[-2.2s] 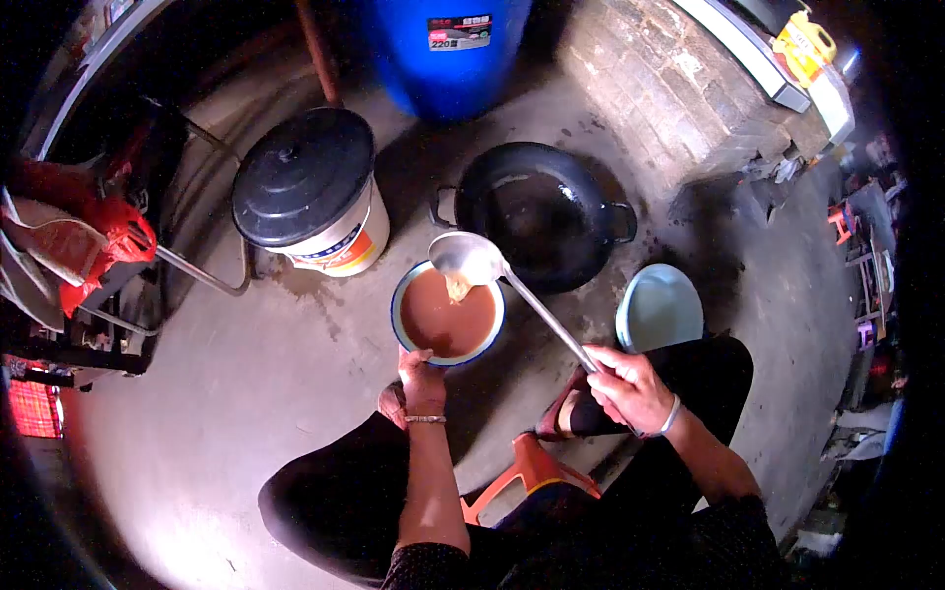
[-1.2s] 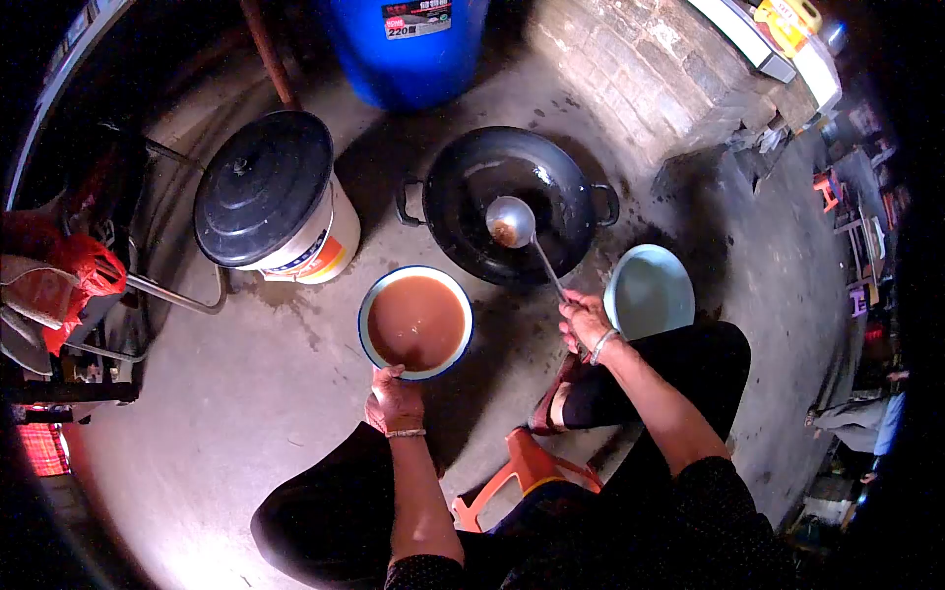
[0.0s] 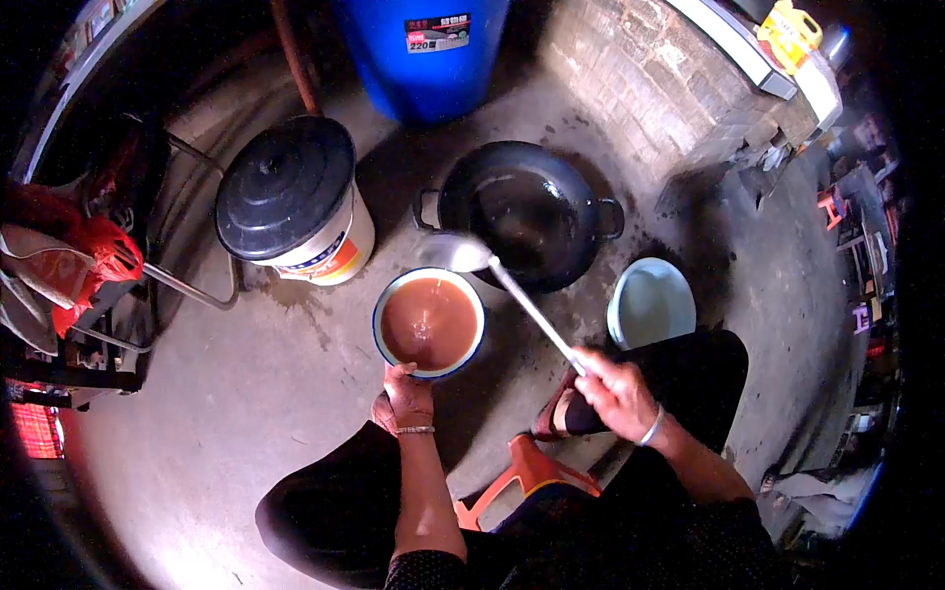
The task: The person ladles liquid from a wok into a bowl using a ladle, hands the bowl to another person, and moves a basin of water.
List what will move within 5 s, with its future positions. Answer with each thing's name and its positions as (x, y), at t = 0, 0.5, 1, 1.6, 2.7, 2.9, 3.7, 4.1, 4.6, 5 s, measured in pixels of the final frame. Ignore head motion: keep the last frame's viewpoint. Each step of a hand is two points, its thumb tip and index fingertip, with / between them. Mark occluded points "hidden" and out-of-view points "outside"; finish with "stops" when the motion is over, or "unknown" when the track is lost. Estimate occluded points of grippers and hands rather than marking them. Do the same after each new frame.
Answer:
long-handled metal ladle: (506, 280) (568, 219) (518, 270) (494, 301) (531, 269) (528, 280) (517, 291) (494, 280) (515, 251) (590, 239)
white enamel bowl with blue rim: (428, 322) (423, 324) (426, 324) (428, 322) (428, 323) (429, 326) (414, 321) stops
right hand: (583, 381)/(573, 352) (576, 264)/(574, 259) (553, 320)/(545, 309) (570, 396)/(561, 363) (558, 322)/(554, 309) (564, 324)/(560, 322) (587, 345)/(565, 338) (577, 359)/(555, 344) (584, 358)/(579, 325) (600, 281)/(599, 281)

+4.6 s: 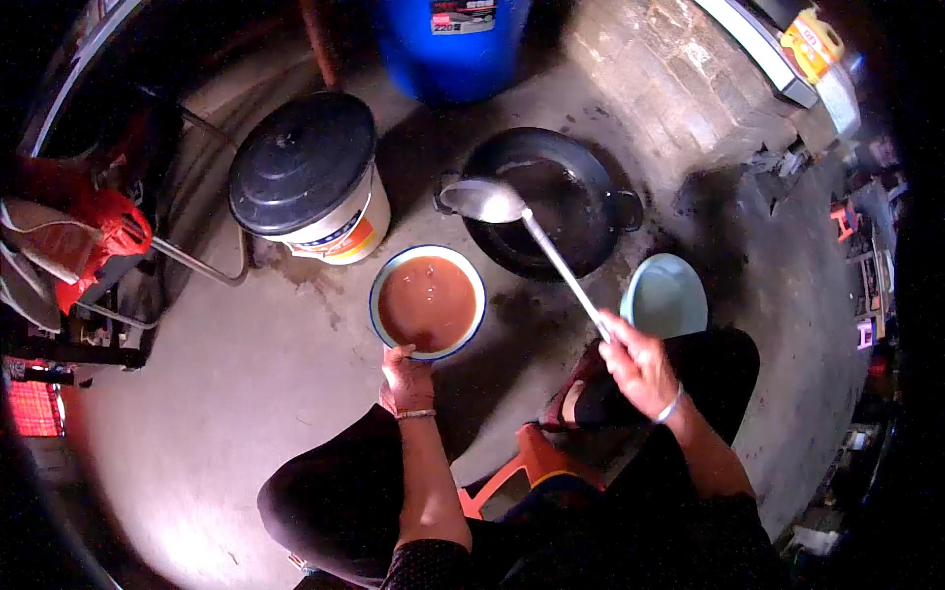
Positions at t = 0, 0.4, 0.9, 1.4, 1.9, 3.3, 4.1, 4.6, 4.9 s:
long-handled metal ladle: (540, 236) (609, 230) (566, 200) (565, 214) (561, 233) (543, 261) (609, 234) (549, 261) (553, 257)
white enamel bowl with blue rim: (427, 302) (429, 303) (436, 303) (437, 302) (439, 302) (446, 301) (439, 303) stops
left hand: (405, 347)/(403, 322) (407, 347)/(409, 326) (410, 347)/(410, 328) (412, 346)/(414, 334) (410, 347)/(414, 331) (420, 343)/(419, 327) (414, 345)/(414, 328) (411, 346)/(414, 333) (414, 350)/(417, 345)
right hand: (604, 349)/(600, 315) (618, 273)/(617, 273) (581, 244)/(582, 230) (609, 266)/(600, 248) (629, 285)/(611, 257) (615, 339)/(598, 324) (619, 280)/(618, 274) (578, 311)/(577, 301) (603, 305)/(598, 302)

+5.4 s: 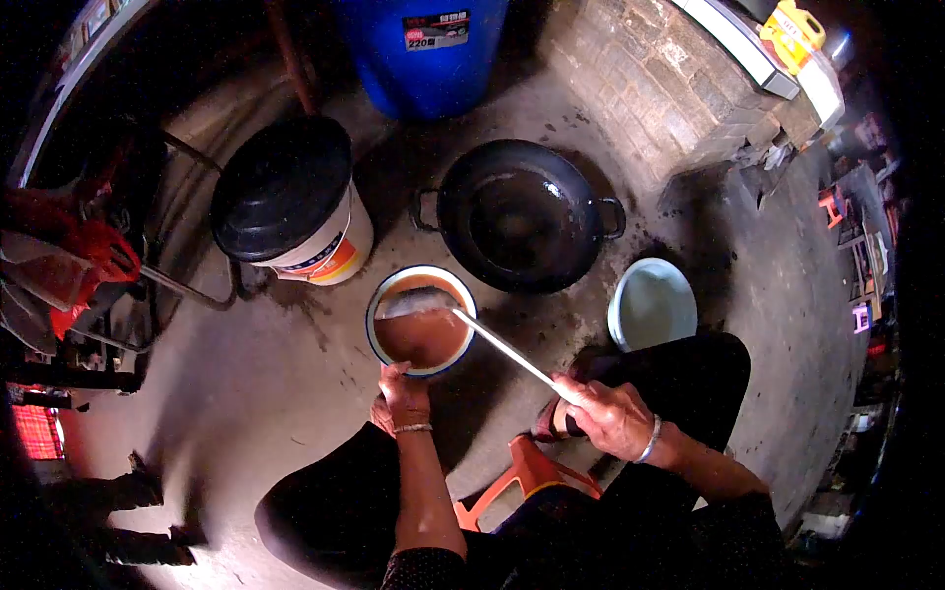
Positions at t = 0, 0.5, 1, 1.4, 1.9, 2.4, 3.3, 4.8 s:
long-handled metal ladle: (475, 326) (587, 261) (582, 229) (547, 267) (524, 273) (500, 286) (526, 267) (570, 233)
right hand: (577, 406)/(564, 374) (603, 311)/(602, 305) (597, 276)/(596, 265) (580, 317)/(578, 304) (583, 331)/(567, 323) (579, 379)/(570, 347) (555, 317)/(551, 306) (586, 284)/(588, 270)

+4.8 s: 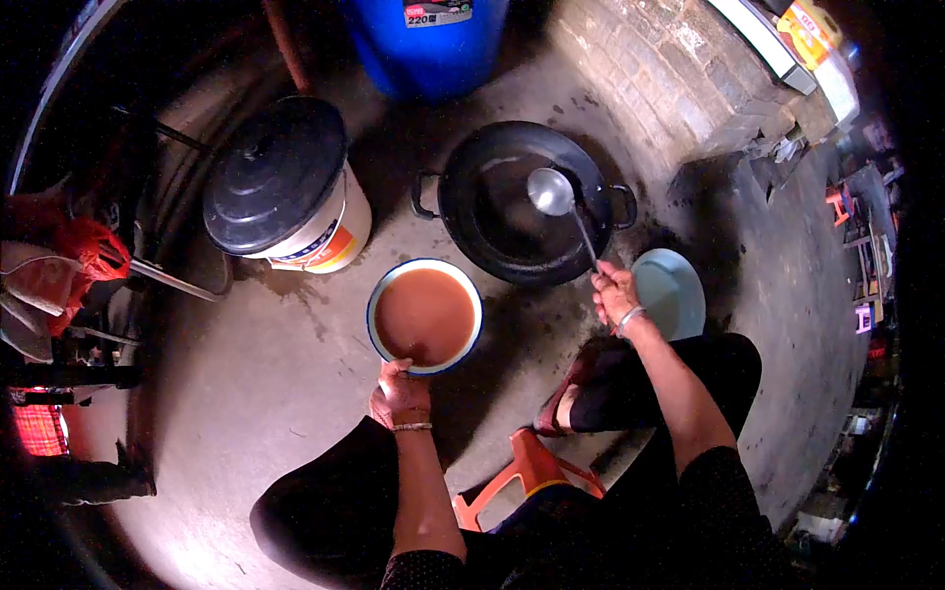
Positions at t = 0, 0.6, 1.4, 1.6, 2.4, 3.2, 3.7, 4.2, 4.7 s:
long-handled metal ladle: (579, 223) (528, 270) (591, 214) (599, 218) (519, 289) (608, 228) (534, 275) (474, 316) (583, 207)
right hand: (595, 277)/(598, 261) (582, 329)/(570, 321) (617, 289)/(612, 271) (610, 266)/(611, 254) (592, 376)/(573, 352) (618, 274)/(615, 270) (575, 334)/(567, 322) (562, 411)/(550, 377) (606, 273)/(605, 257)

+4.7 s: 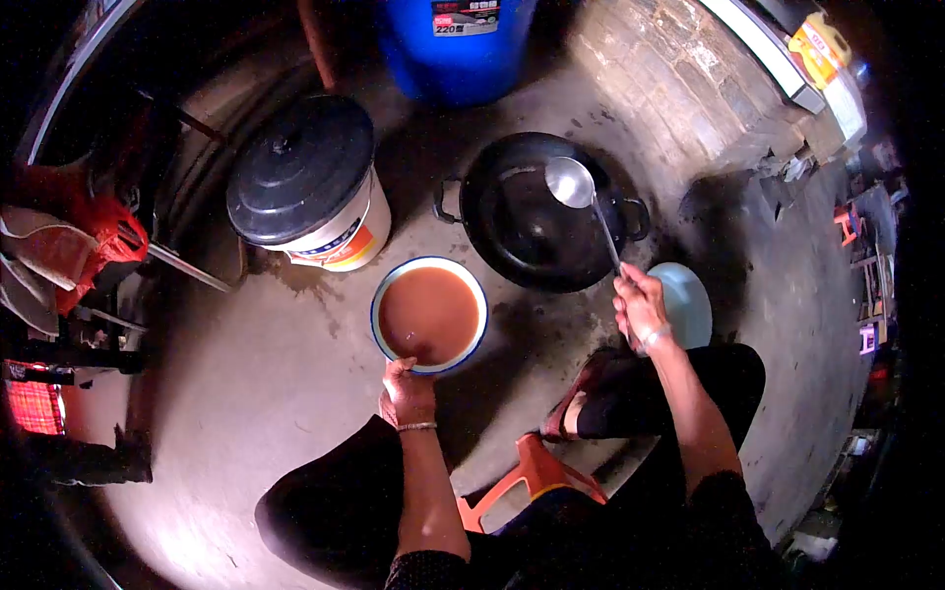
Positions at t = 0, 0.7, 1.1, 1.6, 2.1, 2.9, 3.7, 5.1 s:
long-handled metal ladle: (600, 217) (540, 275) (539, 284) (580, 223) (578, 249) (511, 287) (587, 250) (556, 256)
white enamel bowl with blue rim: (428, 314) (434, 315) (428, 313) (429, 316) (432, 313) (429, 312) (353, 297) hidden
left hand: (406, 360)/(406, 336) (408, 359)/(412, 342) (407, 361)/(408, 340) (406, 362)/(407, 339) (407, 361)/(409, 340) (401, 358)/(398, 335) (329, 378)/(327, 329) unknown
right hand: (619, 281)/(619, 266) (570, 327)/(564, 317) (606, 378)/(589, 356) (621, 332)/(618, 303) (590, 300)/(589, 294) (607, 404)/(595, 369) (614, 285)/(609, 292) (576, 312)/(577, 316)

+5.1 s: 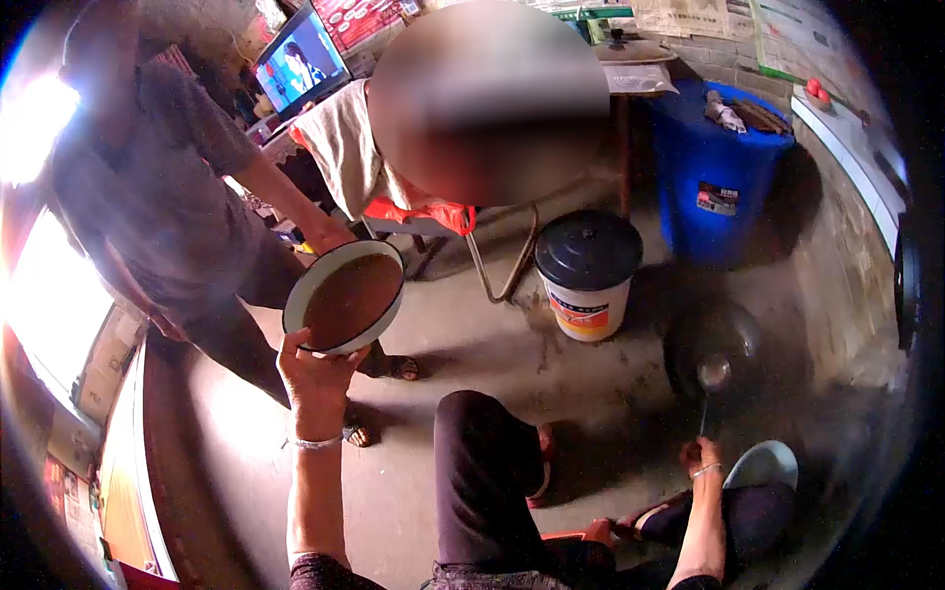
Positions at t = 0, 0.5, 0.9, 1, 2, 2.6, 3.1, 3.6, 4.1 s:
light blue plastic basin: (762, 472) (762, 472) (762, 472) (762, 472) (763, 488) (749, 498) (763, 475) (779, 434) (780, 435)
left hand: (302, 328)/(323, 309) (283, 331)/(305, 313) (333, 315)/(349, 296) (352, 313)/(368, 294) (596, 288)/(611, 284) (691, 341)/(685, 345) (700, 351)/(693, 355) (660, 355)/(663, 357) (644, 353)/(654, 353)
right hand: (699, 435)/(698, 439) (711, 423)/(719, 425) (805, 394)/(816, 383) (833, 415)/(848, 399) (713, 535)/(714, 530) (696, 545)/(709, 539) (727, 542)/(737, 533) (789, 481)/(791, 478) (795, 481)/(800, 470)

